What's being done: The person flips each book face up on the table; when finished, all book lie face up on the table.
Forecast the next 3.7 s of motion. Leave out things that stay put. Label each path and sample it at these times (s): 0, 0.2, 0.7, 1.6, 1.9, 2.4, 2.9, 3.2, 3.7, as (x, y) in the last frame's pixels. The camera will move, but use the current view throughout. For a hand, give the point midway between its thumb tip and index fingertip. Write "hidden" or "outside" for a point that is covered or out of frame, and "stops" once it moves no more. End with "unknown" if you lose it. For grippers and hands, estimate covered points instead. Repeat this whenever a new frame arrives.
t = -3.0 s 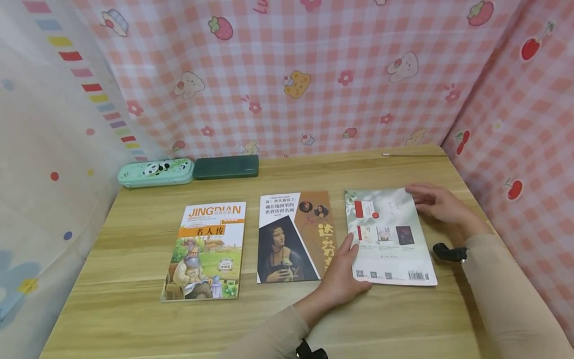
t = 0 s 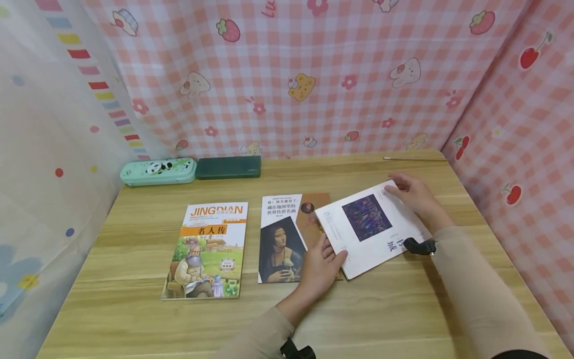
white magazine with dark picture: (370, 228) (368, 230) (370, 229) (373, 230) (373, 232) (380, 234) stops
left hand: (335, 237) (334, 236) (330, 225) (328, 209) (333, 218) (344, 234) (348, 237) (355, 238) (355, 240)
right hand: (380, 181) (377, 184) (387, 193) (411, 213) (411, 205) (404, 195) (400, 191) (399, 193) (389, 193)

